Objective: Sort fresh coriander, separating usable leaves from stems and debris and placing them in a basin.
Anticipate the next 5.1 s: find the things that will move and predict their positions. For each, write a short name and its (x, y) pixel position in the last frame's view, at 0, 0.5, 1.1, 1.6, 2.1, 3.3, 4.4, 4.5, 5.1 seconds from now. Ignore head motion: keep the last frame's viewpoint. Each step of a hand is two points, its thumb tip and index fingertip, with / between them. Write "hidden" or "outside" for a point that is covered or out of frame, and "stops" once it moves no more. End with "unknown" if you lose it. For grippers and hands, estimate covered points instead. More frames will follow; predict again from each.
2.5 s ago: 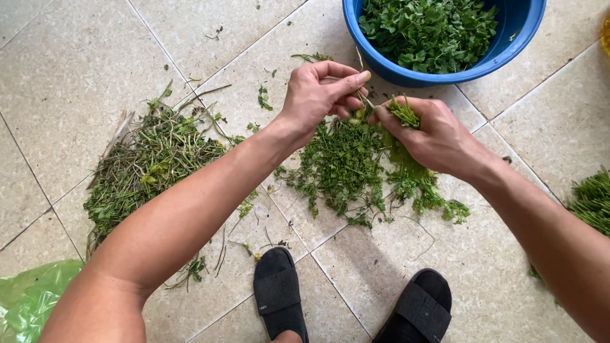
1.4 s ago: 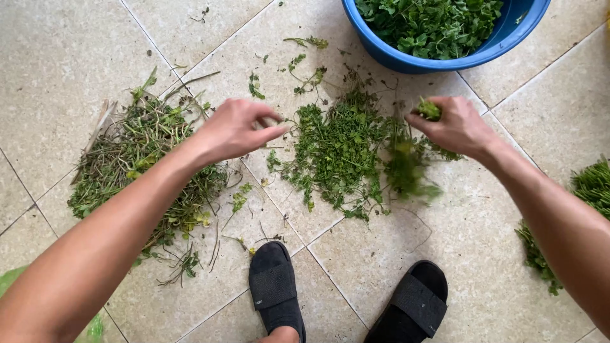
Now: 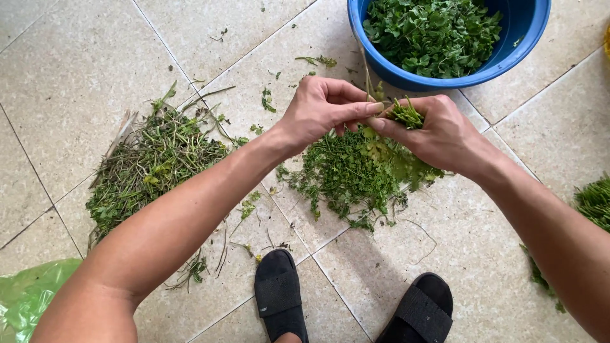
bunch of trimmed coriander: (408, 131) (412, 132) (413, 131) (405, 127) (413, 128) (414, 154) (437, 119) (435, 121) (402, 142)
coriander sprig with long root: (372, 110) (362, 105) (353, 112) (364, 94) (362, 95) hidden hidden hidden hidden
coriander sprig with yellow leaves: hidden hidden hidden hidden hidden hidden (372, 136) (390, 141) (353, 138)
left hand: (372, 108)/(370, 107) (360, 100)/(341, 116) (356, 91)/(352, 111) (351, 76)/(353, 94) (353, 78)/(356, 81) (221, 168)/(211, 163) (378, 135)/(390, 70) (384, 140)/(391, 115) (338, 143)/(339, 155)
right hand: (375, 128)/(372, 126) (382, 119)/(388, 140) (383, 120)/(387, 138) (379, 116)/(374, 123) (395, 101)/(386, 121) (399, 143)/(417, 154) (418, 100)/(410, 107) (417, 100)/(404, 97) (374, 145)/(371, 106)

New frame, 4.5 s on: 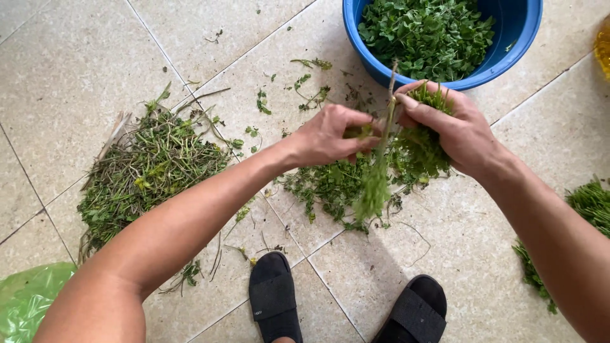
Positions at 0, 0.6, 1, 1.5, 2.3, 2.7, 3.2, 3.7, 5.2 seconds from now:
bunch of trimmed coriander: (427, 124) (395, 144) (393, 150) (398, 142) (407, 132) (406, 121) (391, 136) (397, 128) (393, 127)
coriander sprig with yellow leaves: (383, 143) (347, 140) (366, 147) (369, 137) (347, 137) (336, 139) (352, 119) (359, 124) (342, 101)
left hand: (378, 142)/(384, 117) (332, 145)/(334, 157) (315, 97)/(308, 122) (364, 120)/(362, 112) (353, 94)/(353, 98) (350, 103)/(350, 103) (348, 92)/(347, 90) (356, 97)/(350, 98) (323, 75)/(316, 83)
right hand: (409, 103)/(397, 100) (368, 147)/(365, 109) (369, 160)/(370, 162) (372, 139)/(372, 144) (376, 116)/(377, 119) (376, 111)/(376, 116) (370, 113)/(370, 125) (383, 100)/(385, 114) (373, 118)/(375, 116)

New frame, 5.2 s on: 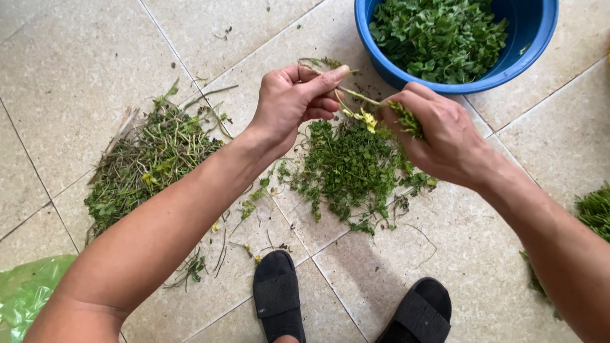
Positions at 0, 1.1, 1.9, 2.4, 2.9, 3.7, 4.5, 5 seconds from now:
bunch of trimmed coriander: (405, 129) (421, 157) (405, 135) (413, 123) (404, 129) (424, 148) (427, 128) (411, 134)
coriander sprig: hidden (386, 160) (372, 135) (384, 114) (370, 93) hidden hidden hidden
coriander sprig: hidden hidden hidden hidden hidden hidden (384, 143) (383, 119)
left hand: (336, 74)/(329, 81) (338, 141)/(334, 131) (375, 97)/(374, 104) (379, 89)/(376, 89) (362, 69)/(354, 78) (294, 145)/(282, 150) (356, 135)/(356, 127) (376, 98)/(376, 97)
right hand: (385, 118)/(388, 116) (400, 157)/(404, 157) (377, 123)/(374, 124) (398, 94)/(408, 109) (386, 112)/(380, 123) (413, 120)/(407, 136) (398, 124)/(399, 124) (384, 121)/(381, 124)

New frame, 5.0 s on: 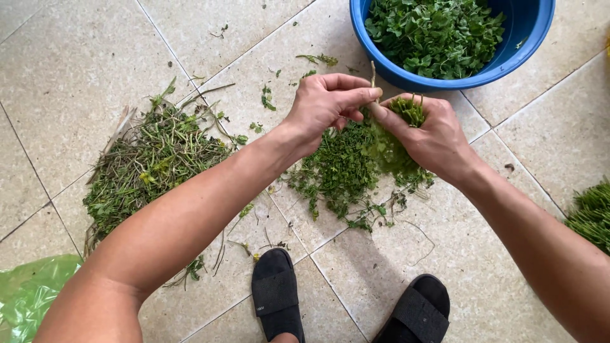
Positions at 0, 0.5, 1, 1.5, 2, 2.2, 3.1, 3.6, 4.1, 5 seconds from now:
bunch of trimmed coriander: (406, 129) (411, 127) (404, 122) (432, 101) (413, 114) (421, 122) outside outside hidden hidden
coriander sprig: (377, 114) (379, 118) (384, 106) (383, 117) (372, 79) hidden hidden hidden hidden hidden
left hand: (371, 93)/(370, 92) (374, 79)/(376, 77) (378, 78)/(376, 80) (363, 61)/(361, 65) (355, 53)/(349, 62) (340, 71)/(335, 77) (229, 166)/(223, 145) (237, 170)/(229, 150) (354, 138)/(338, 118) (313, 89)/(336, 90)
right hand: (378, 116)/(376, 119) (394, 101)/(385, 113) (379, 101)/(377, 104) (414, 72)/(416, 86) (391, 96)/(387, 105) (409, 92)/(404, 108) outside outside (571, 143)/(565, 135) (415, 119)/(405, 112)

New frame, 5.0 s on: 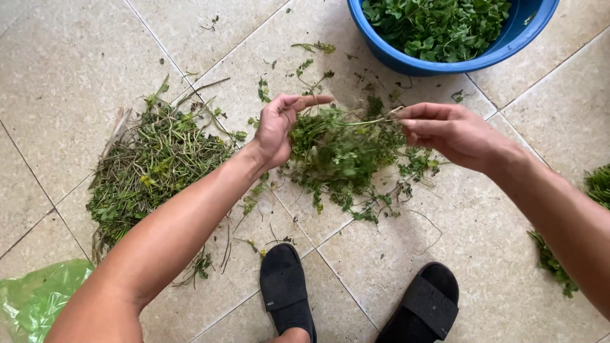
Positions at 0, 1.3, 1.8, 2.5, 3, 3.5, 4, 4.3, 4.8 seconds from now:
coriander sprig with thin root: hidden hidden (375, 137) (361, 103) (368, 110) (282, 80) (280, 72) (313, 68) (331, 50)
left hand: (299, 98)/(322, 98) (364, 129)/(368, 107) (333, 141)/(334, 139) (358, 89)/(365, 95) (368, 97)/(362, 105) (279, 51)/(273, 60) (265, 40)/(262, 50) (301, 41)/(295, 43) (316, 66)/(325, 49)
right hand: (405, 127)/(396, 117) (406, 120)/(400, 135) (378, 139)/(380, 133) (371, 116)/(368, 106) (385, 90)/(389, 89) (313, 136)/(309, 123) (303, 59)/(285, 62) (324, 68)/(310, 69) (335, 65)/(326, 72)

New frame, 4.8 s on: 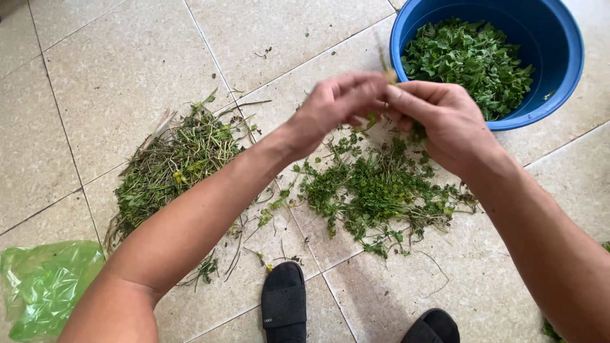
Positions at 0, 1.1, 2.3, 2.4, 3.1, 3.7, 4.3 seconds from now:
coriander sprig with thin root: (391, 86) (380, 103) (373, 124) hidden hidden hidden hidden
coriander sprig: hidden hidden hidden hidden (395, 195) (434, 120) (417, 124)
left hand: (380, 95)/(384, 84) (294, 130)/(293, 115) (365, 115)/(360, 115) (342, 116)/(338, 117) (354, 165)/(355, 152) (353, 132)/(363, 129) (426, 100)/(416, 111)
right hand: (392, 98)/(381, 103) (383, 115)/(372, 123) (375, 117)/(375, 117) (378, 129)/(375, 136) (432, 195)/(435, 195) (504, 102)/(494, 119) (460, 101)/(453, 115)

